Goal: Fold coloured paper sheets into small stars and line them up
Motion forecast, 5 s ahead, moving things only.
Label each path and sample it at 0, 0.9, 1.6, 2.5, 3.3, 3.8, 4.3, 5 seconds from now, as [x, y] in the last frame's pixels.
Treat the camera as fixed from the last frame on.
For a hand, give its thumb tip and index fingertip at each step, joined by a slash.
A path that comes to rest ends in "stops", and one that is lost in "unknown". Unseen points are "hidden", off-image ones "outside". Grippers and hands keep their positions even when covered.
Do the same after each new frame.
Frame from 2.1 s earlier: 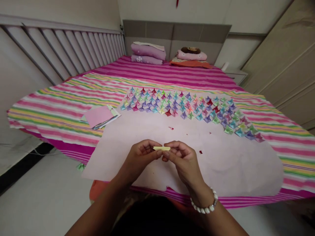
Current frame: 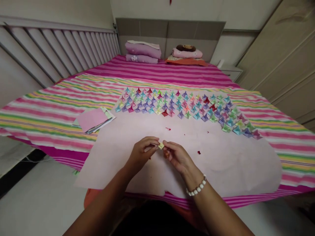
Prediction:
yellow paper star: [161, 146] [163, 132] [163, 131] [164, 131] [165, 132] [164, 134] [164, 133] [211, 124]
left hand: [159, 147]/[160, 145] [162, 132]/[162, 131] [161, 132]/[162, 131] [159, 131]/[161, 130] [161, 133]/[165, 132] [161, 134]/[165, 132] [160, 133]/[164, 134] [158, 142]/[158, 139]
right hand: [162, 141]/[165, 145] [165, 131]/[163, 131] [167, 131]/[165, 132] [170, 133]/[169, 132] [171, 132]/[168, 132] [169, 133]/[166, 132] [168, 138]/[163, 136] [214, 130]/[210, 129]

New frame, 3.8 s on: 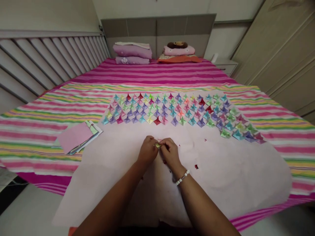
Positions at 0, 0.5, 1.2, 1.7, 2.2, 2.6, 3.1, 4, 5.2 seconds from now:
yellow paper star: [157, 146] [157, 145] [207, 132] [216, 131] [218, 131] [215, 133] stops
pink paper sheet: [75, 136] [75, 136] [75, 136] [75, 136] [75, 136] [75, 136] [75, 136] [75, 136] [67, 135]
left hand: [154, 147]/[159, 144] [152, 146]/[157, 147] [150, 157]/[151, 152] [148, 160]/[150, 158] [146, 161]/[147, 158] [130, 152]/[131, 148] [92, 140]/[90, 135] [90, 138]/[86, 134] [87, 137]/[86, 135]
right hand: [162, 145]/[159, 145] [162, 151]/[155, 150] [212, 139]/[207, 138] [221, 137]/[215, 135] [219, 135]/[217, 129] [165, 147]/[162, 144] [155, 150]/[155, 146] stops

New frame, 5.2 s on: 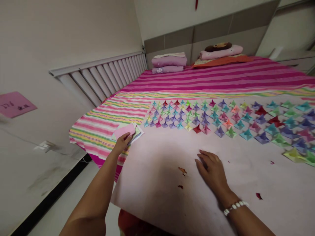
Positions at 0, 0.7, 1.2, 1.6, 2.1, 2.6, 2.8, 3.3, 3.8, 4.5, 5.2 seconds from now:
pink paper sheet: [125, 132] [124, 132] [118, 129] [131, 135] [178, 172] [191, 176] [191, 170] [182, 176] [178, 175] [179, 175] [189, 180]
left hand: [133, 135]/[131, 133] [131, 136]/[131, 135] [118, 130]/[117, 135] [125, 132]/[130, 129] [173, 158]/[176, 163] [175, 163]/[170, 148] [172, 165]/[178, 156] [180, 164]/[185, 158] [182, 168]/[183, 159] [191, 181]/[194, 171] [191, 180]/[189, 177]
right hand: [197, 159]/[196, 156] [197, 159]/[197, 156] [197, 159]/[196, 155] [197, 159]/[196, 155] [195, 169]/[194, 159] [199, 170]/[199, 170] [198, 171]/[198, 168] [199, 174]/[201, 175] [203, 187]/[196, 172] [193, 182]/[194, 184] [195, 179]/[199, 183]

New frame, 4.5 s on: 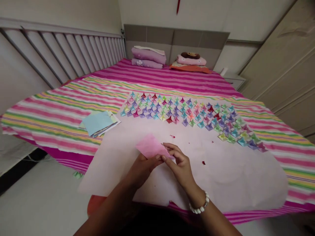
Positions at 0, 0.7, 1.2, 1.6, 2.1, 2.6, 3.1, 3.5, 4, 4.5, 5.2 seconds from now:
pink paper sheet: [153, 148] [160, 152] [161, 155] [164, 157] [167, 164] [162, 159] [161, 156] [161, 159] [163, 163] [163, 164] [163, 161]
left hand: [162, 155]/[164, 149] [162, 155]/[160, 154] [162, 156]/[151, 152] [162, 156]/[160, 149] [165, 157]/[161, 162] [160, 153]/[161, 160] [157, 152]/[156, 158] [158, 152]/[160, 163] [160, 156]/[162, 165] [161, 156]/[162, 164] [160, 154]/[157, 162]
right hand: [163, 156]/[164, 157] [165, 154]/[167, 157] [164, 155]/[164, 153] [164, 154]/[163, 152] [164, 152]/[166, 153] [170, 150]/[166, 154] [161, 158]/[161, 152] [167, 150]/[162, 154] [169, 146]/[166, 154] [168, 146]/[163, 149] [163, 156]/[162, 149]

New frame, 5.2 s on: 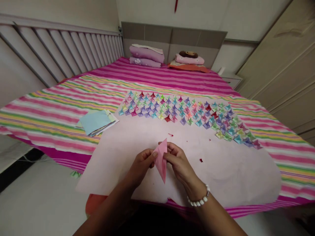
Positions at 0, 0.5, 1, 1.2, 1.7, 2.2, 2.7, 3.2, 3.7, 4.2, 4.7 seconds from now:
pink paper sheet: [161, 159] [161, 147] [160, 153] [160, 151] [161, 144] [165, 142] [163, 146] [162, 146] stops
left hand: [158, 152]/[155, 160] [162, 148]/[162, 145] [158, 151]/[157, 140] [159, 149]/[160, 143] [161, 141]/[162, 145] [159, 140]/[164, 144] [163, 147]/[163, 147] [159, 152]/[155, 144] [156, 151]/[157, 153] [156, 151]/[157, 153] [158, 152]/[163, 145]
right hand: [161, 154]/[160, 147] [161, 150]/[158, 149] [164, 148]/[160, 145] [165, 147]/[163, 144] [170, 150]/[166, 139] [167, 146]/[168, 147] [165, 149]/[167, 140] [167, 149]/[168, 138] [166, 151]/[165, 142] [166, 152]/[167, 144] [166, 153]/[167, 150]

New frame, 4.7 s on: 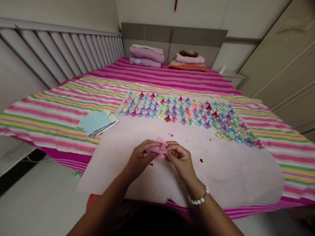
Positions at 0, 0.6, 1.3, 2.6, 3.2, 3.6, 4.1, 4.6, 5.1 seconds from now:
left hand: [158, 152]/[162, 145] [155, 151]/[161, 151] [157, 152]/[158, 146] [158, 152]/[159, 152] [155, 146]/[157, 146] [160, 152]/[159, 147] [158, 153]/[152, 153] [164, 152]/[160, 150] [159, 152]/[158, 151]
right hand: [165, 153]/[166, 150] [170, 148]/[164, 145] [162, 151]/[163, 145] [162, 152]/[162, 153] [161, 151]/[162, 155] [163, 149]/[164, 150] [165, 148]/[163, 150] [160, 151]/[161, 151] [161, 150]/[160, 148]

